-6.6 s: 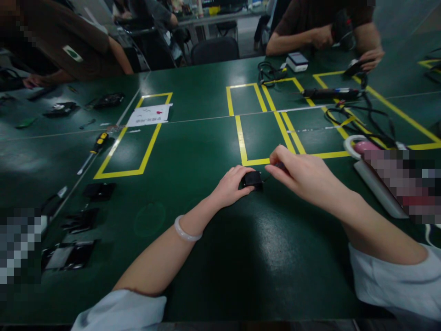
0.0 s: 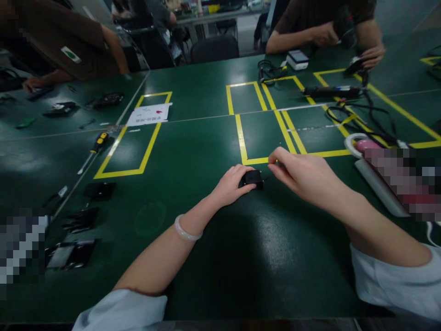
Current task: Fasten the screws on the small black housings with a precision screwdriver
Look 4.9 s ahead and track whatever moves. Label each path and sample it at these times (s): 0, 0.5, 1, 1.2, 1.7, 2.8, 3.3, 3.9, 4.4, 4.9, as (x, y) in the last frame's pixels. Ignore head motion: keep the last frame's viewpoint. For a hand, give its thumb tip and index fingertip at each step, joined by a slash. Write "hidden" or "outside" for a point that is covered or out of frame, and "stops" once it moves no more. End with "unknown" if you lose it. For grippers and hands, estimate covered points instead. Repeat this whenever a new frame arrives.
right hand: (271, 167)/(272, 165) (270, 167)/(273, 165) (270, 167)/(272, 166) (273, 168)/(271, 165) (273, 166)/(272, 164) (274, 165)/(275, 163) (273, 165)/(276, 163) (266, 162)/(276, 162) (262, 158)/(270, 157) (271, 162)/(269, 159)

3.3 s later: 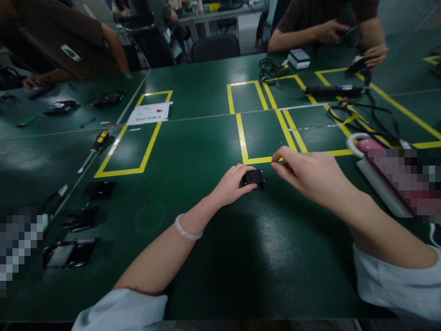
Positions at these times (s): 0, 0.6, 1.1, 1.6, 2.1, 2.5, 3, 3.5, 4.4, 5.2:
right hand: (275, 165)/(277, 163) (268, 162)/(277, 162) (263, 158)/(271, 157) (273, 162)/(270, 159) (272, 162)/(274, 162) (271, 165)/(272, 166) (273, 164)/(277, 165) (275, 166)/(277, 165) (277, 164)/(277, 161) (273, 166)/(280, 166)

